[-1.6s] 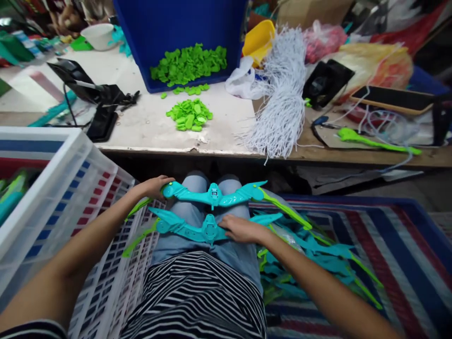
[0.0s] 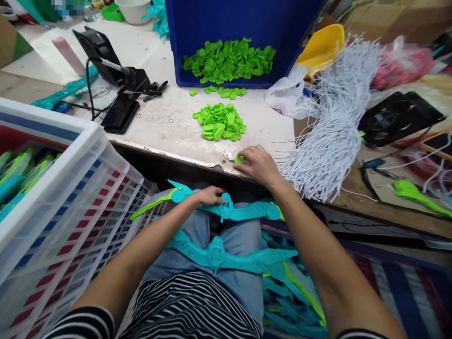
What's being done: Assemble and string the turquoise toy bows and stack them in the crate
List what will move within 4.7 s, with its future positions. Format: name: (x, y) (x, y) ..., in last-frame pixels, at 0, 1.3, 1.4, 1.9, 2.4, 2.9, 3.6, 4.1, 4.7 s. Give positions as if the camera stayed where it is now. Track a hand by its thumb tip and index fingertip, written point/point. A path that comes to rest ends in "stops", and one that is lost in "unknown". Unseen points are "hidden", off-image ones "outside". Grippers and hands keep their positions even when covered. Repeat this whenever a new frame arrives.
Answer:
turquoise toy bow: (226, 206) (225, 206) (226, 205) (232, 207) (231, 210) (228, 211) (229, 208) (228, 212) (226, 218)
green plastic cap: (239, 160) (226, 207) (227, 207) hidden hidden hidden hidden hidden (227, 216)
green plastic cap: hidden hidden hidden (239, 134) (244, 166) (230, 213) (227, 213) hidden hidden
left hand: (226, 202)/(228, 200) (228, 203)/(229, 196) (228, 204)/(228, 195) (224, 211)/(232, 201) (235, 210)/(226, 205) (234, 200)/(228, 205) (231, 211)/(231, 202) (227, 217)/(237, 214) (220, 255)/(216, 238)
right hand: (235, 164)/(235, 159) (225, 207)/(227, 193) (229, 197)/(229, 190) (240, 137)/(237, 134) (243, 167)/(239, 164) (231, 217)/(227, 212) (227, 213)/(234, 196) (242, 159)/(237, 156) (253, 150)/(248, 149)

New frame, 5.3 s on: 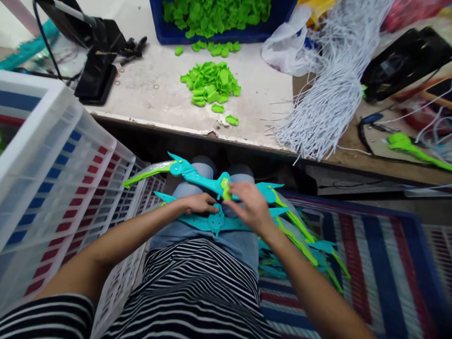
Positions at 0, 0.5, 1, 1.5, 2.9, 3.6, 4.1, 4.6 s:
turquoise toy bow: (216, 219) (216, 224) (216, 219) (220, 221) (216, 225) (220, 224) (207, 218) (202, 220)
green plastic cap: (226, 193) (216, 222) (215, 224) (221, 216) hidden hidden (206, 215) (200, 216)
green plastic cap: (232, 121) (232, 121) (232, 121) (230, 117) (216, 223) (215, 233) hidden hidden
white bow string: hidden hidden hidden hidden hidden hidden (294, 157) (293, 210)
left hand: (222, 212)/(215, 214) (224, 216)/(213, 214) (219, 218)/(215, 212) (213, 240)/(222, 204) (218, 214)/(214, 215) (218, 227)/(218, 216) (197, 224)/(217, 218) (265, 275)/(266, 275)
right hand: (226, 195)/(225, 187) (216, 227)/(211, 221) (215, 219)/(218, 201) (234, 118)/(233, 119) (215, 229)/(211, 223) (233, 216)/(233, 207) (293, 164)/(300, 166) (322, 296)/(316, 296)

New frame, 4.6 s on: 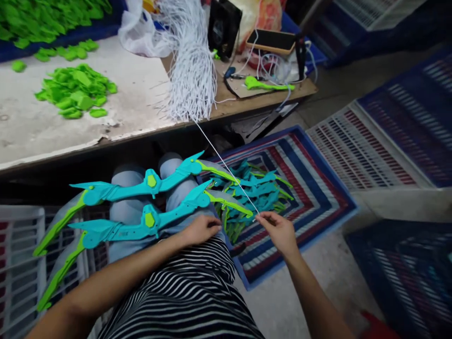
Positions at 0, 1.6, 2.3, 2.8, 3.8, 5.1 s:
turquoise toy bow: (151, 183) (151, 183) (151, 183) (151, 183) (157, 179) (155, 173)
turquoise toy bow: (150, 222) (151, 222) (155, 232) (150, 228) stops
white bow string: (226, 167) (172, 239) (209, 236) stops
white bow string: hidden hidden (204, 113) (230, 147) (222, 149) (177, 193)
left hand: (220, 228)/(223, 228) (82, 296)/(81, 306) (166, 222)/(166, 226) (223, 185)/(225, 185) (237, 190)/(238, 192) (62, 217)/(76, 220)
right hand: (255, 215)/(256, 217) (246, 219)/(243, 207) (201, 111)/(205, 120) (245, 181)/(246, 185) (239, 183)/(239, 186) (236, 172)/(241, 162)

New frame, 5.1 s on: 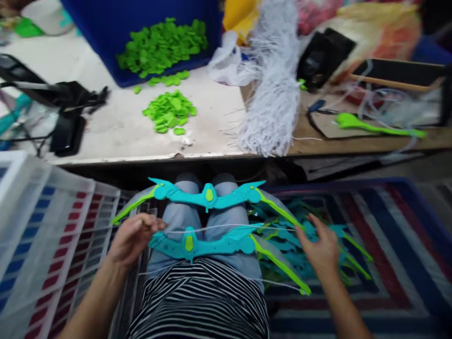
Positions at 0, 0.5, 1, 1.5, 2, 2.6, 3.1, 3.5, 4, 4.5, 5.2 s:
turquoise toy bow: (209, 197) (216, 192) (210, 190) (207, 187) (202, 189) (194, 195) (205, 194) (208, 191) (206, 192) (208, 192) (211, 192)
white bow string: (226, 226) (225, 230) (191, 201) (189, 201) (187, 202) (178, 206) (195, 199) (208, 203) (205, 209) (206, 207) (209, 216)
left hand: (142, 223)/(147, 225) (153, 213)/(163, 216) (100, 188)/(110, 190) (105, 190)/(113, 191) (102, 185)/(106, 187) (94, 193)/(105, 191) (107, 194)/(111, 192) (98, 178)/(98, 181) (91, 177)/(100, 180) (99, 185)/(101, 184) (106, 183)/(109, 190)
right hand: (296, 221)/(305, 209) (183, 196)/(171, 185) (185, 194)/(180, 186) (184, 194)/(179, 188) (185, 195)/(180, 187) (104, 189)/(104, 188) (124, 120)/(124, 127) (107, 188)/(107, 192) (100, 175)/(93, 178) (99, 181)/(96, 185) (106, 187)/(104, 188)

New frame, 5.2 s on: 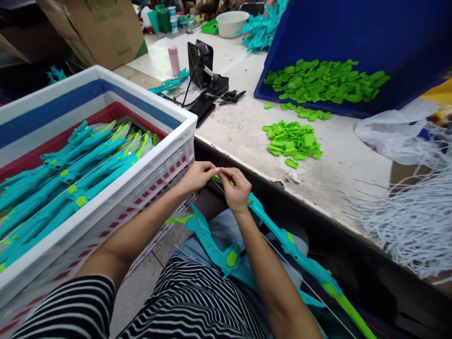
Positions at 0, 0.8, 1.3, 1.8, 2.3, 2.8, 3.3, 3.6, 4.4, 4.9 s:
turquoise toy bow: (231, 261) (231, 261) (231, 261) (240, 274) (234, 256) (247, 291) (251, 296) (250, 296) (242, 295) (227, 271)
white bow string: (188, 247) (188, 247) (188, 247) (189, 260) (189, 275) (189, 292) (200, 278) (201, 276) (205, 275) (210, 282)
white bow string: (297, 273) (297, 273) (273, 295) (250, 316) stops

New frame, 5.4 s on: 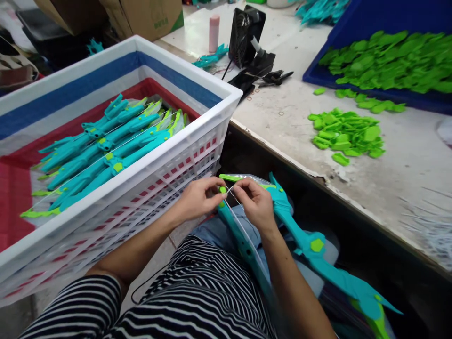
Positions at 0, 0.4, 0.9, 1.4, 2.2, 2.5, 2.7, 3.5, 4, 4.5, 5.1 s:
turquoise toy bow: (246, 250) (250, 268) (243, 264) (243, 264) (246, 267) (249, 268) (246, 268) (235, 250) (229, 263) (231, 290) (258, 295)
white bow string: (244, 235) (246, 282) (238, 282) (237, 282) (241, 283) (244, 289) (240, 290) (218, 289) (205, 287) stops
left hand: (226, 196)/(226, 188) (232, 203)/(231, 216) (217, 209)/(214, 209) (220, 206)/(218, 207) (225, 204)/(221, 206) (224, 211)/(224, 208) (221, 213)/(221, 211) (202, 222)/(200, 223) (187, 217)/(182, 217) (171, 212)/(167, 200) (205, 219)/(197, 211)
right hand: (235, 184)/(235, 190) (234, 204)/(230, 206) (222, 210)/(218, 212) (221, 205)/(215, 203) (224, 207)/(217, 206) (227, 208)/(221, 211) (223, 211)/(218, 215) (217, 216)/(214, 219) (209, 209)/(206, 204) (203, 226)/(206, 207) (221, 262)/(239, 223)

